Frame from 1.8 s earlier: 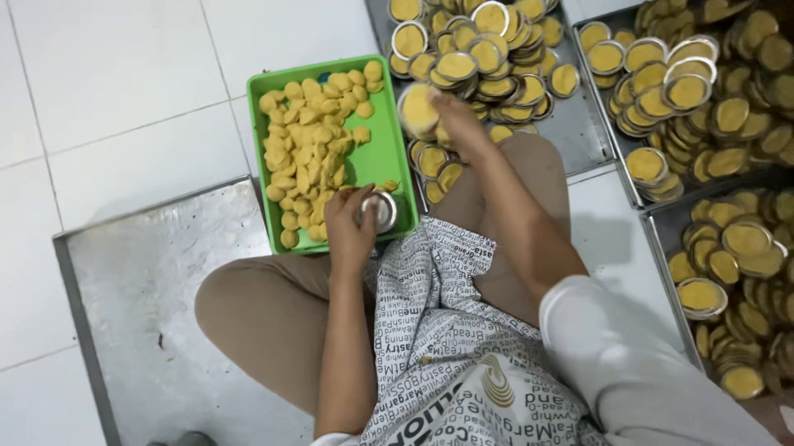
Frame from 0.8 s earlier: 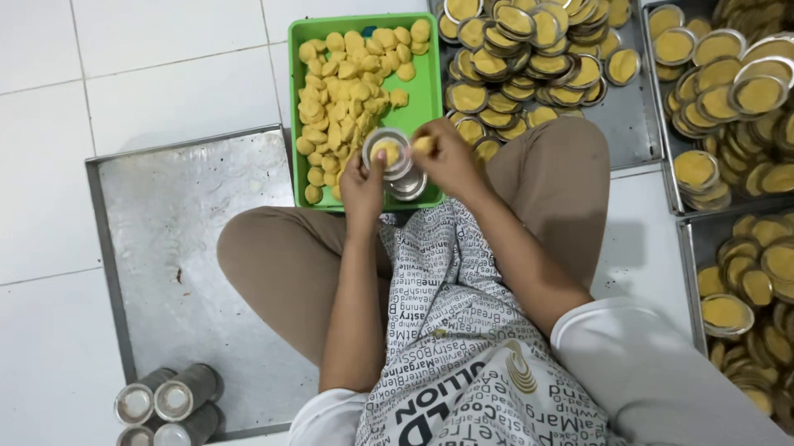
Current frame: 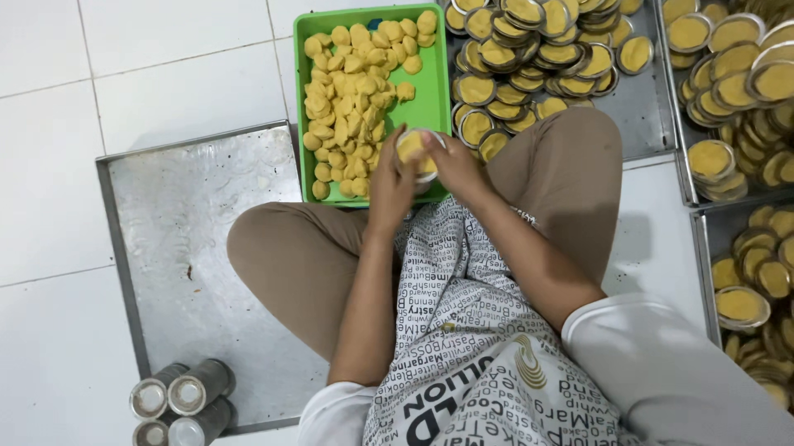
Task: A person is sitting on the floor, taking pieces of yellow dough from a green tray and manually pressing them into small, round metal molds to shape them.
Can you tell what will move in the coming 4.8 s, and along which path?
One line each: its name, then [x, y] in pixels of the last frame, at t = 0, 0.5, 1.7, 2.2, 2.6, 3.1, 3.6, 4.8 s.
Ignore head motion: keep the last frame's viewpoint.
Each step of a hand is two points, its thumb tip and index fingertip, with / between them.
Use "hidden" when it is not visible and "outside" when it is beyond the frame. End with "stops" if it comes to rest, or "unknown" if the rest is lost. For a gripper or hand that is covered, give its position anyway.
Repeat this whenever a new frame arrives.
round metal mold: [418, 152] [447, 137] [533, 80] stops
round metal mold: hidden [421, 172] [411, 156] [413, 150] [424, 152] [467, 100] [553, 40] [553, 40]
small handful of yellow dough: hidden hidden [409, 149] [413, 148] [425, 151] [470, 99] [554, 39] [554, 39]
yellow dough piece: [404, 90] [404, 90] [404, 90] [404, 90] [404, 90] [404, 90] [404, 90] [416, 151]
left hand: [420, 153]/[406, 123] [407, 147]/[410, 127] [393, 147]/[387, 153] [422, 147]/[409, 131] [421, 152]/[399, 132] [430, 161]/[425, 142] [393, 152]/[388, 139] [396, 162]/[388, 161]
right hand: [425, 136]/[419, 141] [456, 122]/[470, 148] [413, 158]/[418, 136] [426, 143]/[414, 144] [436, 132]/[425, 139] [477, 93]/[472, 108] [427, 85]/[433, 82] [417, 161]/[422, 140]

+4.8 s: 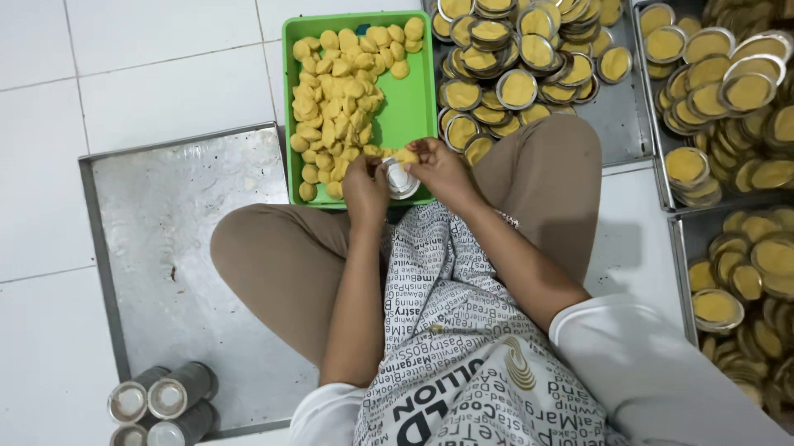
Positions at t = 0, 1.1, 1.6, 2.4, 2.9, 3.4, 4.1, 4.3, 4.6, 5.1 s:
round metal mold: [399, 177] [402, 160] [415, 165] [525, 24] stops
round metal mold: hidden hidden hidden [398, 176] [398, 176] [398, 176] [398, 175] [395, 174] [394, 162] [369, 152]
yellow dough piece: [406, 156] [402, 160] [415, 165] [525, 24] stops
handful of yellow dough pieces: hidden hidden hidden hidden hidden [371, 105] [420, 120] [428, 120] [424, 131] [422, 148]
left hand: [386, 167]/[378, 166] [411, 160]/[385, 139] [406, 158]/[406, 132] [356, 150]/[347, 136] [336, 149]/[316, 138] [358, 149]/[352, 138] [380, 167]/[373, 167] [376, 166]/[374, 159] [373, 154]/[368, 159] [372, 145]/[362, 148]
right hand: [407, 166]/[411, 145] [422, 145]/[407, 167] [412, 150]/[409, 161] [501, 53]/[488, 64] [346, 96]/[345, 71] [378, 130]/[363, 99] [432, 115]/[425, 110] [440, 127]/[441, 104] [422, 137]/[428, 104] [410, 140]/[415, 128]

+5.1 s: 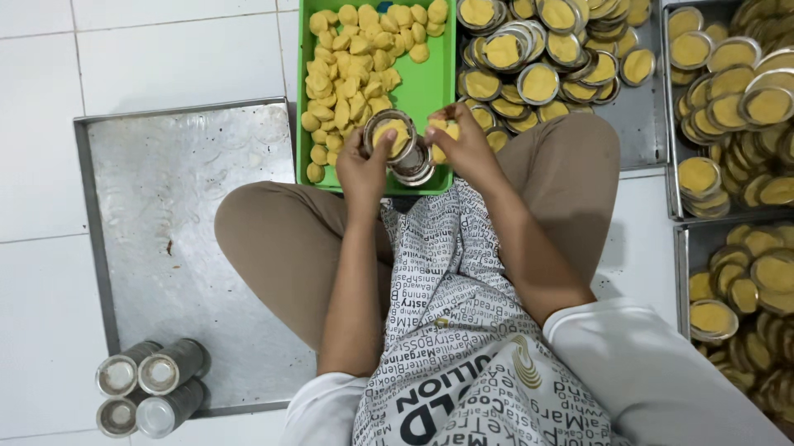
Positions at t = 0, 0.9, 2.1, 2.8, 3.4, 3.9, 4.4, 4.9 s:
round metal mold: [390, 136] [418, 144] [543, 58] [543, 58] [543, 58] [543, 58] hidden hidden
round metal mold: hidden hidden [423, 152] [426, 134] [440, 135] [492, 90] [543, 68] [543, 68]
round metal mold: hidden hidden hidden hidden hidden [425, 157] [410, 156] [417, 128]
handful of yellow dough pieces: [443, 136] hidden [454, 118] [440, 166] [469, 145] [490, 129] [462, 116] [449, 120]
left hand: [394, 129]/[382, 132] [427, 143]/[404, 111] [394, 148]/[386, 143] [415, 127]/[409, 136] [437, 137]/[421, 119] [416, 136]/[414, 117] [393, 148]/[381, 147] [397, 129]/[397, 140]
right hand: [431, 128]/[437, 116] [440, 117]/[421, 137] [449, 121]/[458, 100] [425, 136]/[424, 141] [437, 126]/[424, 135] [487, 88]/[479, 104] [464, 108]/[467, 98] [456, 117]/[456, 100]

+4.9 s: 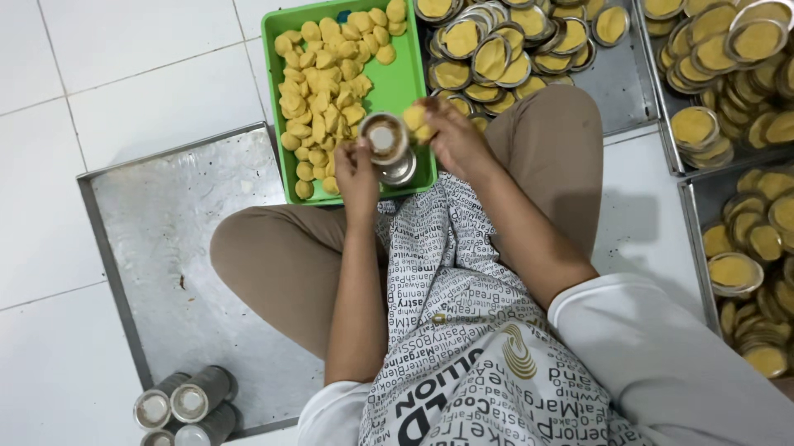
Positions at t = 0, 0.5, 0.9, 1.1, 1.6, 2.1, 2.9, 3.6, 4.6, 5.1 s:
round metal mold: [383, 138] [387, 144] [394, 152] [396, 148] [430, 104] [496, 30] [496, 30] [496, 30] hidden hidden
round metal mold: hidden hidden hidden hidden [391, 165] [386, 169] [392, 147] [406, 161] [491, 15] [491, 15]
handful of yellow dough pieces: [418, 121] [418, 161] [435, 147] [441, 142] [461, 127] [422, 107] hidden hidden hidden hidden
handful of yellow dough pieces: hidden hidden hidden hidden hidden hidden hidden hidden [329, 117] [388, 107]
left hand: [366, 141]/[369, 151] [386, 142]/[383, 138] [383, 143]/[381, 131] [394, 145]/[380, 119] [372, 144]/[382, 134] [370, 165]/[360, 161] [397, 149]/[382, 132] [394, 150]/[389, 124] [272, 162]/[263, 154] [360, 147]/[361, 132]
right hand: [424, 118]/[422, 101] [394, 132]/[405, 141] [400, 129]/[392, 144] [399, 131]/[396, 134] [443, 89]/[444, 108] [424, 107]/[425, 94] [400, 140]/[393, 145] [404, 141]/[401, 152] [327, 143]/[319, 116] [390, 81]/[391, 90]

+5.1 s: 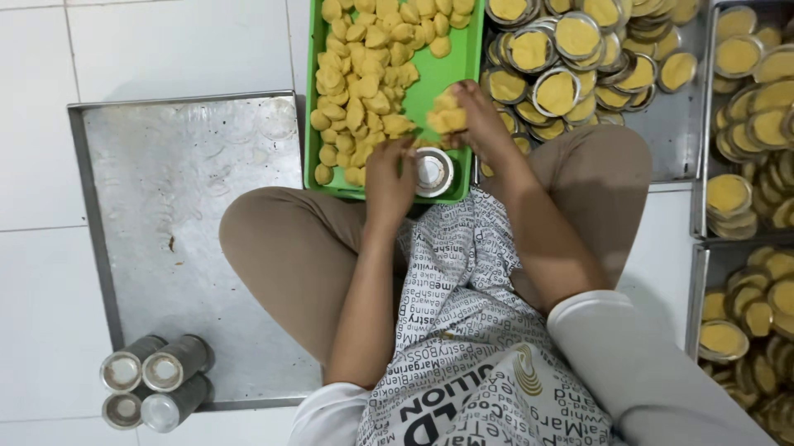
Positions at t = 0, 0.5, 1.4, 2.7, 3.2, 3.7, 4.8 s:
round metal mold: [431, 171] [430, 168] [431, 168] [429, 170] [420, 151] [432, 155] [571, 75]
handful of yellow dough pieces: [447, 114] [467, 127] [455, 123] stops
left hand: [410, 151]/[414, 134] [410, 154]/[404, 159] [410, 158]/[404, 156] [409, 159]/[401, 156] [423, 151]/[402, 147] [430, 153]/[423, 139] [410, 163]/[413, 149]
right hand: [456, 86]/[452, 95] [477, 113]/[461, 100] [463, 124]/[474, 113] [444, 144]/[453, 137] [426, 158]/[451, 141] [448, 147]/[437, 152] [463, 126]/[458, 93]

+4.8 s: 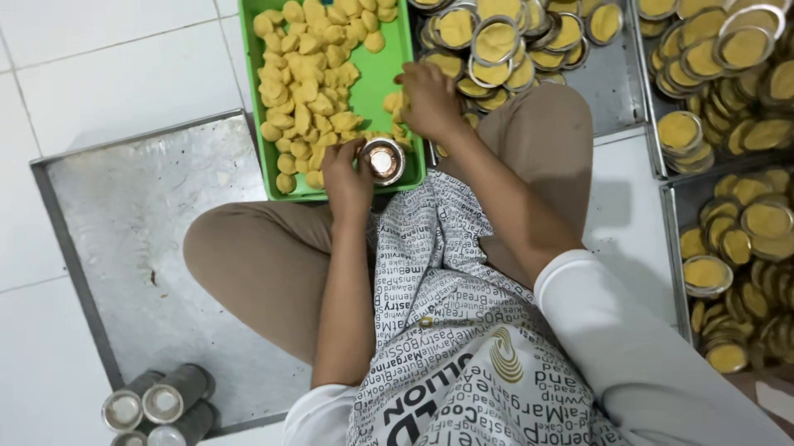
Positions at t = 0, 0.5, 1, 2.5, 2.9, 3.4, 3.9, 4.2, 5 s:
round metal mold: [382, 161] [382, 158] [366, 139] [481, 13] [496, 39] [496, 39] [496, 39] [496, 39] hidden
round metal mold: hidden hidden hidden [384, 158] [379, 155] [372, 135] [383, 139] [385, 142] [499, 39]
handful of yellow dough pieces: [397, 105] [417, 107] [395, 137] [478, 69] [425, 99] hidden hidden hidden hidden
left hand: [361, 154]/[361, 140] [363, 152]/[354, 149] [367, 137]/[353, 140] [372, 141]/[368, 125] [361, 155]/[352, 151] [374, 137]/[361, 136] [370, 135]/[373, 126] [381, 135]/[368, 119] [355, 141]/[348, 127]
right hand: [408, 111]/[396, 80] [418, 102]/[424, 94] [378, 150]/[388, 133] [479, 24]/[475, 31] [424, 101]/[428, 84] [373, 149]/[386, 115] [392, 122]/[383, 125] [405, 111]/[385, 136] [392, 104]/[380, 81]

